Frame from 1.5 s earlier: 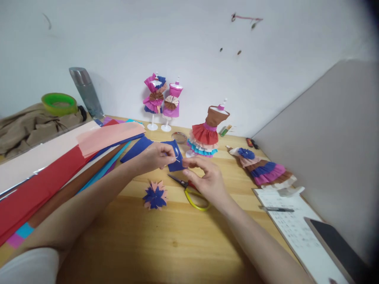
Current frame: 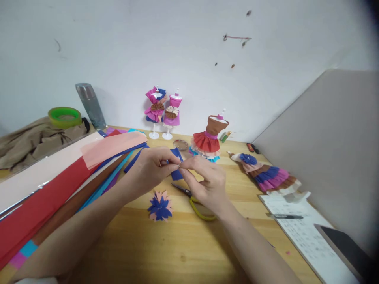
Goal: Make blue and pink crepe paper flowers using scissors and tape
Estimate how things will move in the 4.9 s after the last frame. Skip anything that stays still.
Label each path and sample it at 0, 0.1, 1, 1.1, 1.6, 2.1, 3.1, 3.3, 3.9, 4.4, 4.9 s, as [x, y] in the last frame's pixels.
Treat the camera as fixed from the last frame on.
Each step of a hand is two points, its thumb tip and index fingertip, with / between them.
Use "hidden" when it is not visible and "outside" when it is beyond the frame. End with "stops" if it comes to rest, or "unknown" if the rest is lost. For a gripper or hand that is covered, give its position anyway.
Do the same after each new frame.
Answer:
small piece of white tape: [179, 165] [180, 164] [181, 164] [180, 164] [181, 166] [180, 165] [182, 162] [183, 162] [182, 161] [178, 155] [177, 156]
left hand: [176, 165]/[180, 167] [176, 165]/[180, 168] [173, 164]/[176, 170] [173, 164]/[176, 170] [174, 166]/[175, 173] [173, 167]/[174, 172] [176, 160]/[181, 161] [176, 159]/[180, 164] [182, 163]/[179, 170] [178, 158]/[179, 159] [176, 160]/[176, 162]
right hand: [183, 168]/[177, 172] [183, 167]/[178, 173] [183, 166]/[182, 165] [183, 167]/[181, 166] [185, 166]/[184, 174] [182, 167]/[180, 166] [188, 162]/[189, 171] [187, 162]/[189, 170] [186, 161]/[181, 166] [187, 164]/[173, 156] [188, 164]/[174, 160]

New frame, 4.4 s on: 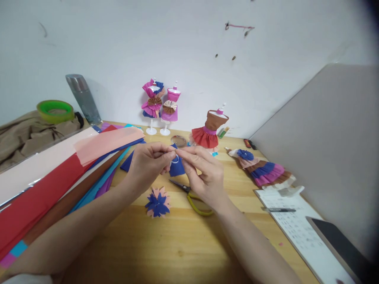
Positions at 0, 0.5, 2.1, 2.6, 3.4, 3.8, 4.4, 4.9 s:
blue and pink crepe paper flower: [157, 203] [157, 203] [157, 202] [161, 199] stops
right hand: [186, 160]/[171, 152] [186, 160]/[172, 157] [165, 201]/[169, 209] [168, 191]/[173, 195] [167, 190]/[172, 195] [167, 191]/[172, 195] [166, 195]/[171, 198] [166, 197]/[170, 200]

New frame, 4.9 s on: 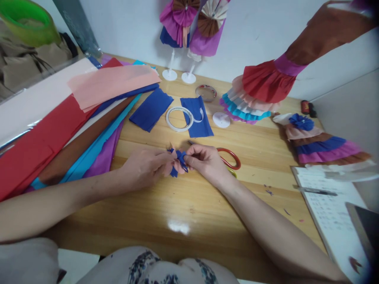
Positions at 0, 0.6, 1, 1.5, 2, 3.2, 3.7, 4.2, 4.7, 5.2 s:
blue and pink crepe paper flower: [178, 161] [177, 161] [177, 161] [176, 161] [175, 163] [169, 163] stops
left hand: [166, 162]/[168, 172] [167, 167]/[174, 169] [163, 167]/[171, 165] [163, 167]/[169, 162] [163, 168]/[169, 166] [162, 155]/[167, 164] [164, 163]/[168, 170] [166, 168]/[172, 169] [165, 167]/[172, 167] [164, 167]/[168, 171]
right hand: [183, 159]/[186, 162] [182, 158]/[186, 162] [182, 158]/[185, 163] [178, 160]/[182, 167] [186, 165]/[172, 171] [171, 168]/[166, 166] [177, 167]/[171, 169] [189, 165]/[172, 166] [187, 166]/[173, 166] [180, 168]/[171, 169]

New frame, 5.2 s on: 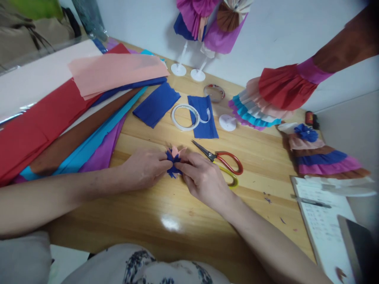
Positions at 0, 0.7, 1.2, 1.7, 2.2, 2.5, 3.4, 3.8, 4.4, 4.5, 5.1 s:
blue and pink crepe paper flower: [174, 162] [174, 162] [175, 160] [173, 163] [180, 163] [179, 164] [176, 159] [176, 159] [177, 161] [177, 163] [181, 164]
left hand: [166, 165]/[169, 170] [168, 167]/[173, 167] [164, 167]/[169, 166] [163, 154]/[172, 150] [170, 148]/[178, 141] [179, 169]/[183, 141] [177, 163]/[178, 135] [174, 162]/[177, 132] [178, 166]/[185, 141] [176, 167]/[186, 142] [177, 169]/[189, 164]
right hand: [183, 169]/[173, 169] [185, 167]/[172, 171] [178, 163]/[176, 154] [179, 162]/[182, 167] [181, 164]/[183, 147] [180, 166]/[184, 140] [181, 168]/[192, 160] [188, 176]/[190, 161] [178, 167]/[177, 153] [179, 165]/[179, 158] [180, 164]/[184, 168]

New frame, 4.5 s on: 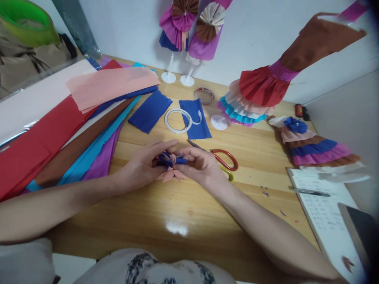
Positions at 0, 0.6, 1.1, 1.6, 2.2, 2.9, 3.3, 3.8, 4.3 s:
left hand: [172, 169]/[179, 145] [172, 171]/[182, 165] [168, 174]/[179, 177] [167, 171]/[172, 173] [169, 174]/[175, 172] [169, 168]/[173, 167] [169, 166]/[170, 166] [168, 174]/[171, 179] [169, 171]/[172, 173]
right hand: [173, 167]/[174, 160] [174, 165]/[178, 169] [174, 166]/[177, 169] [173, 167]/[177, 170] [175, 169]/[175, 173] [177, 165]/[178, 169] [172, 165]/[177, 172] [176, 168]/[176, 169] [174, 167]/[177, 173]

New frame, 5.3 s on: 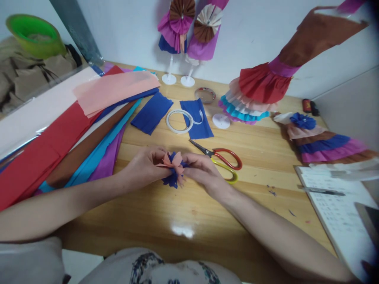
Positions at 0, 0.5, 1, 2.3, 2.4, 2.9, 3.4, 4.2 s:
blue and pink crepe paper flower: [174, 168] [175, 165] [179, 165] [173, 164] [173, 164] [171, 158] stops
left hand: [177, 170]/[171, 174] [178, 168]/[170, 170] [179, 162]/[176, 153] [183, 161]/[177, 161] [182, 160]/[175, 161] [181, 151]/[174, 155] [182, 152]/[177, 154] [178, 155]/[171, 157]
right hand: [179, 168]/[177, 171] [172, 171]/[177, 168] [176, 167]/[176, 167] [174, 168]/[177, 166] [174, 168]/[177, 165] [189, 160]/[188, 149] [185, 164]/[180, 163] [184, 169]/[180, 172]

